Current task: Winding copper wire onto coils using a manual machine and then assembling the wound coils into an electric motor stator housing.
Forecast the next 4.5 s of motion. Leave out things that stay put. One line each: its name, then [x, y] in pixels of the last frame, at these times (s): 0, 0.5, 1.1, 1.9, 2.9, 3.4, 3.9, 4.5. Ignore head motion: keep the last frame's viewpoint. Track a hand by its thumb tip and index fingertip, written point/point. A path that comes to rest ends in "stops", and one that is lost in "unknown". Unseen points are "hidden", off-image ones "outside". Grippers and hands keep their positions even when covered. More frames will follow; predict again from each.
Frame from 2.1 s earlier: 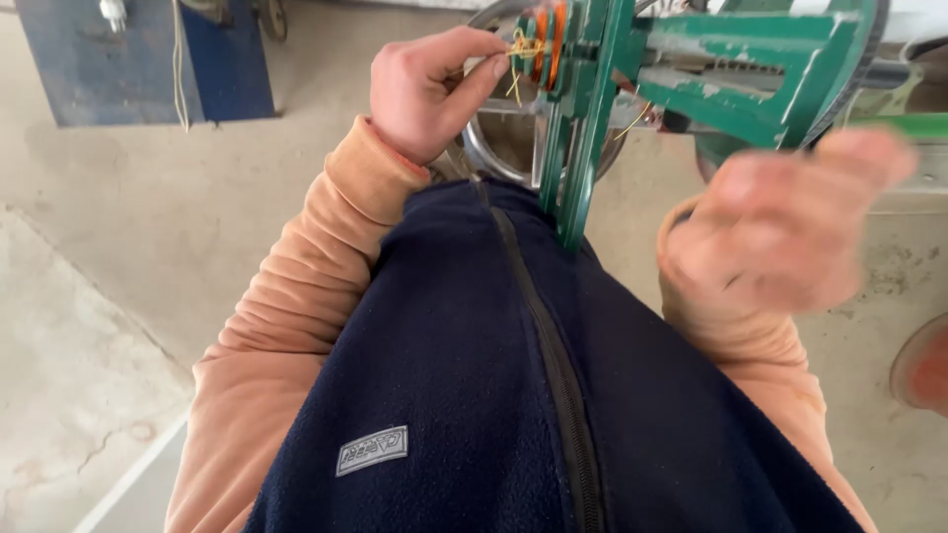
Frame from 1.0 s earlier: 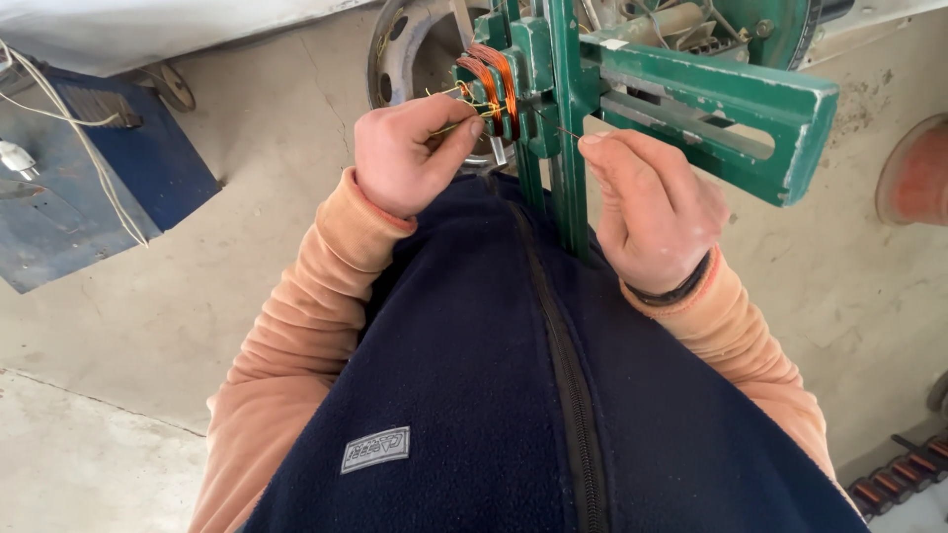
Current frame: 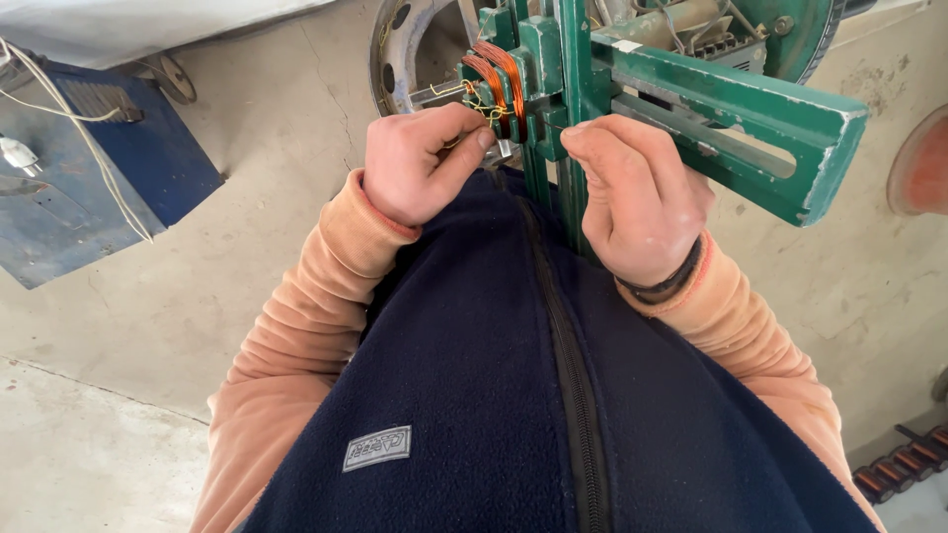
green winding frame with copper coils: [570, 80] [570, 80] [564, 72] [572, 75] [575, 81] [604, 88] stops
yellow tie string: [489, 114] [499, 110] [506, 113] [514, 116] [534, 105] [547, 106] [533, 110] [540, 110]
loose copper wire strand: [557, 129] [587, 133] [593, 129] [635, 149] [665, 205] hidden hidden hidden
left hand: [486, 134]/[481, 130] [483, 121]/[473, 124] [494, 127]/[481, 121] [524, 125]/[523, 91] [515, 103]/[524, 92] [519, 118]/[527, 120] [504, 127]/[510, 127] [511, 118]/[518, 116]
right hand: [592, 140]/[577, 133] [611, 138]/[608, 131] [604, 136]/[605, 129] [629, 159]/[631, 150] [745, 217]/[734, 221] [626, 95]/[619, 83] [597, 95]/[607, 87] [577, 99]/[586, 87]

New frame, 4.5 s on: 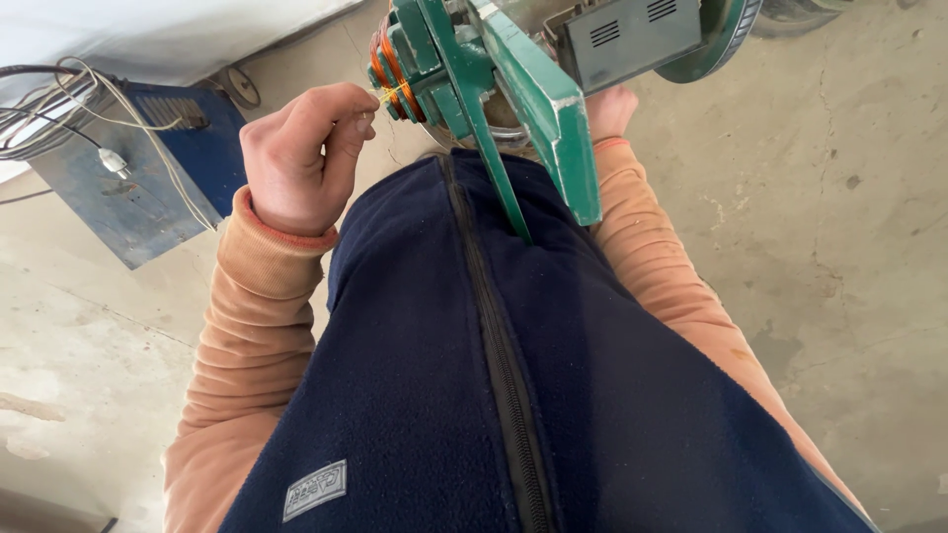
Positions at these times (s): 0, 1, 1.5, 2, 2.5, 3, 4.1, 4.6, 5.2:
green winding frame with copper coils: [456, 62] [423, 65] [420, 73] [428, 56] stops
yellow tie string: [393, 93] [361, 114] [346, 124] [354, 135] [384, 109] [368, 113] [352, 92] [365, 87] [358, 95]
left hand: [362, 105]/[365, 103] [356, 120]/[350, 106] [341, 151]/[321, 122] [351, 184]/[347, 183] [385, 130]/[393, 118] [389, 132]/[380, 120] [354, 130]/[347, 105] [376, 147]/[380, 131] [373, 110]/[341, 85]
right hand: [555, 72]/[568, 57] [411, 33]/outside [378, 104]/[363, 87] [379, 88]/[372, 77] [416, 112]/[404, 108] [357, 82]/[323, 72] [363, 95]/[344, 70] [349, 50]/[357, 24] [361, 79]/[361, 51]

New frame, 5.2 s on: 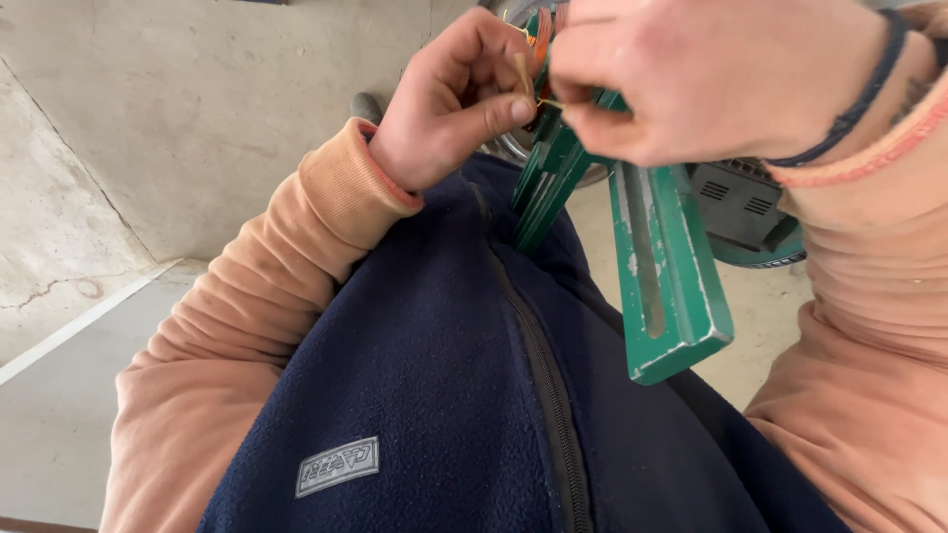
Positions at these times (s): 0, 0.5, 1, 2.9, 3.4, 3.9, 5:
green winding frame with copper coils: [595, 113] [595, 113] [595, 113] [595, 113] hidden hidden [537, 153]
yellow tie string: [539, 99] [529, 101] [519, 104] [551, 88] [530, 109] [509, 138] hidden
left hand: [530, 114]/[524, 71] [536, 119]/[522, 103] [520, 116]/[512, 106] [509, 136]/[518, 138] [512, 154]/[519, 150] [478, 116]/[497, 61] [495, 133]/[503, 126]
right hand: [570, 103]/[592, 84] [535, 121]/[555, 92] [544, 115]/[571, 89] unknown

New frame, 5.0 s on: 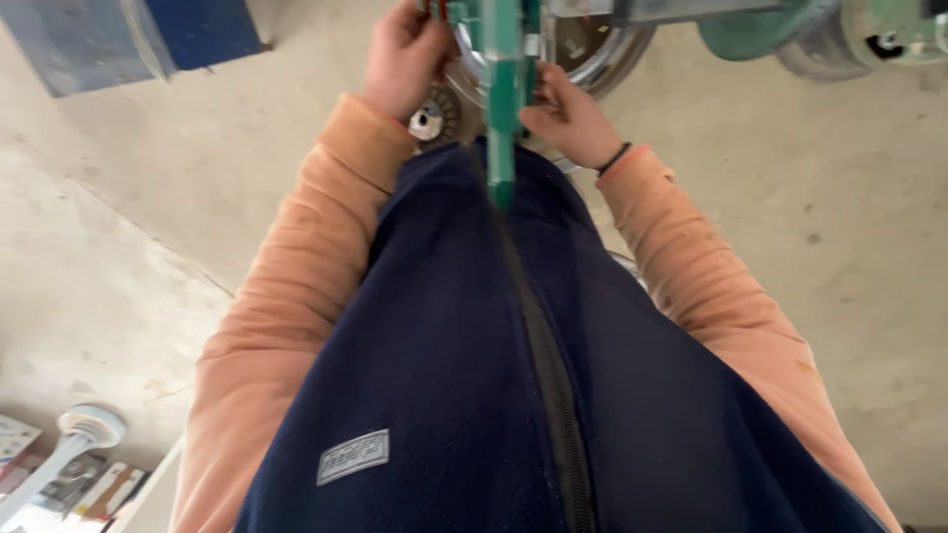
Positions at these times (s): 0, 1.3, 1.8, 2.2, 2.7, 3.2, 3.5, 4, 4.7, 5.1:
green winding frame with copper coils: [501, 22] [523, 0] [523, 0] [561, 33] [577, 55] [554, 44] [540, 18] outside stops
blue-handled cutting pliers: hidden hidden [647, 301] [647, 301] [620, 332] [637, 330] [673, 292] [819, 149] [574, 128] [474, 73]
yellow tie string: hidden [439, 51] [435, 37] [435, 37] [435, 37] [435, 37] [435, 37] [435, 37] [442, 31] [438, 27]
left hand: [452, 26]/[458, 16] [449, 84]/[466, 98] [494, 186]/[510, 171] [534, 224]/[554, 178] [543, 246]/[567, 190] [533, 229]/[563, 193] [530, 218]/[565, 183] [456, 75]/outside [440, 49]/[474, 76] [433, 49]/[471, 76]
right hand: [530, 117]/[524, 68] [572, 164]/[580, 153] [650, 312]/[666, 313] [583, 294]/[641, 296] [557, 332]/[585, 319] [600, 324]/[642, 325] [632, 337]/[643, 260] [769, 222]/[791, 137] [556, 156]/[545, 132] [477, 120]/[451, 81]

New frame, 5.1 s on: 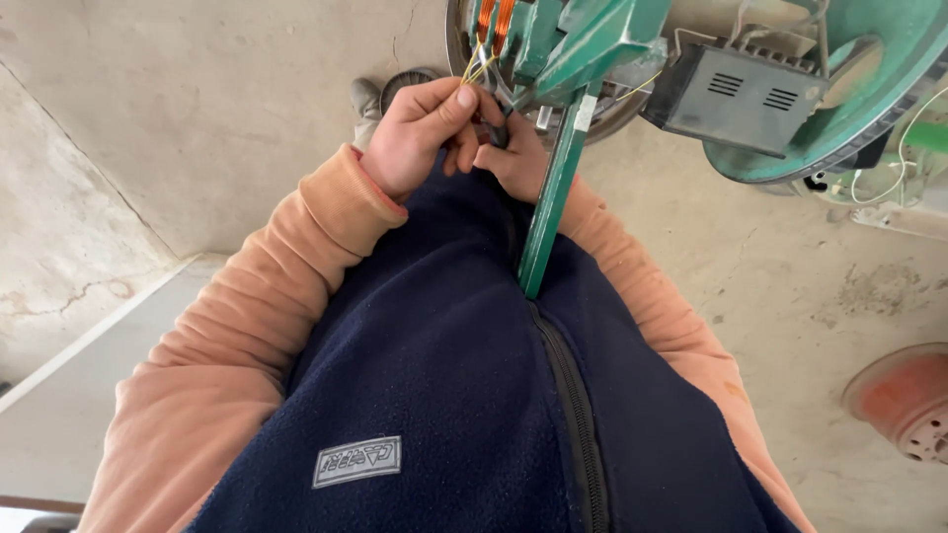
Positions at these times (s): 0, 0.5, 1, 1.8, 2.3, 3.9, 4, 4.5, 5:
green winding frame with copper coils: [575, 52] [575, 52] [575, 52] [575, 52] [575, 52] [539, 53] [563, 67] [566, 84] [571, 63]
blue-handled cutting pliers: [496, 121] [500, 95] [484, 107] [464, 112] [596, 206] [574, 240] [574, 242] [575, 232] [564, 226]
yellow tie string: [476, 68] [474, 64] [467, 62] [430, 75] [592, 154] hidden [628, 115] stops
left hand: [467, 90]/[492, 122] [472, 88]/[490, 117] [451, 82]/[477, 114] [432, 85]/[453, 121] [572, 170]/[573, 163] [504, 122]/[499, 82] [490, 118]/[499, 114] [538, 198]/[541, 168] [431, 10]/outside
right hand: [479, 154]/[464, 108] [474, 145]/[467, 88] [468, 147]/[452, 98] [463, 150]/[457, 93] [582, 228]/[588, 198] [575, 257]/[575, 231] [575, 257]/[574, 231] [580, 250]/[578, 225] [569, 235]/[568, 213]

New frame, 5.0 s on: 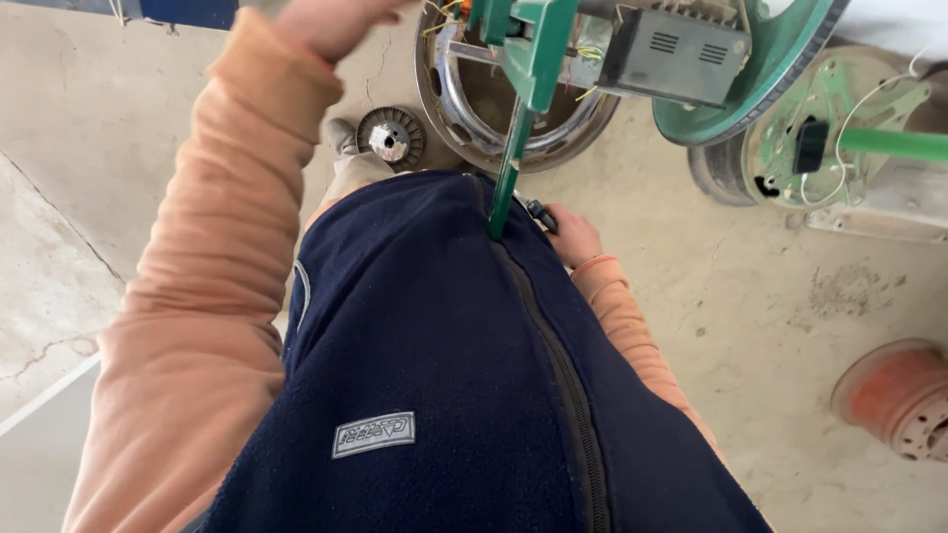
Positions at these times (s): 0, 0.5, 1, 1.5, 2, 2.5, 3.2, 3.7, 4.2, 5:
blue-handled cutting pliers: [539, 215] [538, 205] [537, 194] [524, 193] [452, 110] [441, 72] [429, 79] [438, 71] [443, 65] [456, 65]
left hand: outside [432, 55]/[440, 1] [452, 57]/outside [427, 41]/[426, 66] [422, 43]/[424, 87] [410, 29]/[407, 74] [413, 38]/[408, 83] [411, 38]/[410, 84] [416, 48]/[415, 87] [423, 50]/[410, 94]
right hand: [545, 231]/[542, 209] [543, 222]/[542, 200] [547, 211]/[541, 190] [523, 205]/[525, 186] [448, 144]/[436, 121] [423, 107]/[410, 82] [417, 111]/[412, 86] [423, 101]/[415, 74] [428, 95]/[422, 60] [447, 94]/[441, 55]

